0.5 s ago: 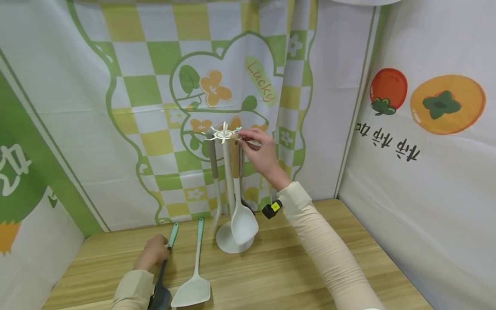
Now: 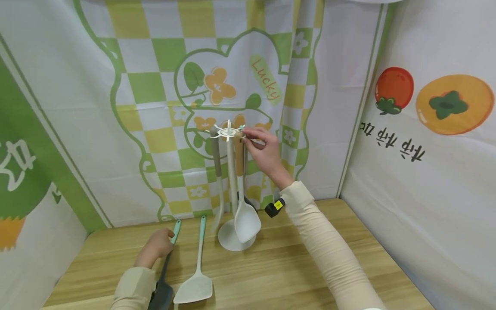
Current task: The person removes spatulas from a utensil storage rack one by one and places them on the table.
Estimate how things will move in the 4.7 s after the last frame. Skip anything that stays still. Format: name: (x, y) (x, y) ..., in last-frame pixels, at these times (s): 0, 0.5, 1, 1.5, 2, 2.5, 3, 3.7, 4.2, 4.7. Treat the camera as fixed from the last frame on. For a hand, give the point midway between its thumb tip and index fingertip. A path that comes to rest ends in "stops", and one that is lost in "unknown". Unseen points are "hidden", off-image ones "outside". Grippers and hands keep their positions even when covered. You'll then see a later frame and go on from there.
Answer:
pale spatula with gray handle: (220, 182) (220, 182) (220, 182) (220, 182) (220, 182) (220, 182) (220, 182) (218, 185) (214, 187) (211, 186)

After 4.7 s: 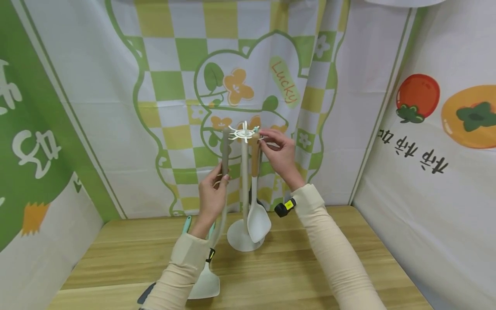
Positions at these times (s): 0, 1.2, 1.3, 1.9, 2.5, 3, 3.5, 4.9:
pale spatula with gray handle: (225, 186) (214, 192) (214, 192) (210, 195) (207, 200) (203, 203) (200, 206) (183, 218)
left hand: (220, 168) (207, 170) (207, 171) (203, 173) (199, 174) (197, 176) (194, 178) (179, 184)

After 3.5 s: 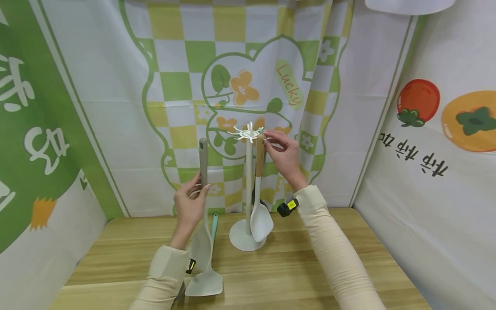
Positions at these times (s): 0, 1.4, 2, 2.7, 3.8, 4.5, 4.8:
pale spatula with gray handle: (205, 205) (188, 216) (178, 223) (168, 226) (153, 226) (145, 233) (144, 236)
left hand: (199, 177) (184, 183) (176, 187) (166, 190) (156, 189) (151, 197) (150, 200)

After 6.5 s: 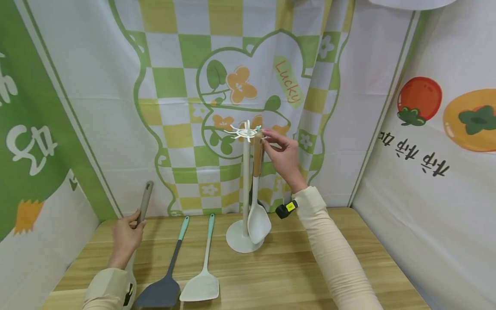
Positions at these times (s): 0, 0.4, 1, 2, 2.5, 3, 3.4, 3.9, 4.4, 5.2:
pale spatula with gray handle: (134, 246) (134, 250) (132, 256) (136, 260) stops
left hand: (138, 213) (140, 217) (139, 228) (141, 239) (140, 241) unknown
right hand: (256, 137) (256, 138) (256, 138) (256, 138) (256, 138) (256, 136) (263, 139) (256, 157) (253, 160) (253, 161)

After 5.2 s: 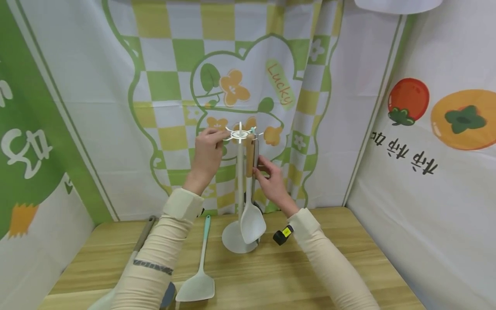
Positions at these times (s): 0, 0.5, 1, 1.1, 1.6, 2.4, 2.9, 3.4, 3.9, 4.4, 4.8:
stainless steel spatula: (254, 185) (256, 187) (256, 183) (258, 184) (267, 188) (280, 197) (282, 203) (290, 210) (293, 222) (294, 229) (294, 235)
right hand: (247, 162) (247, 160) (251, 156) (252, 156) (260, 157) (272, 165) (274, 167) (278, 169) (278, 177) (277, 185) (276, 191)

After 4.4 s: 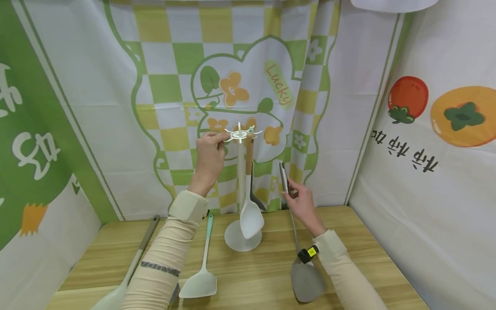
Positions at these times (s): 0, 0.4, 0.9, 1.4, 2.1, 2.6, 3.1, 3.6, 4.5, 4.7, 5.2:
stainless steel spatula: (294, 227) (295, 234) (296, 240) (297, 244) (297, 248) (296, 250) (297, 253) stops
right hand: (277, 184) (277, 190) (277, 196) (280, 202) (279, 208) (278, 212) (277, 218) (279, 220) (280, 220) (280, 221) (279, 224)

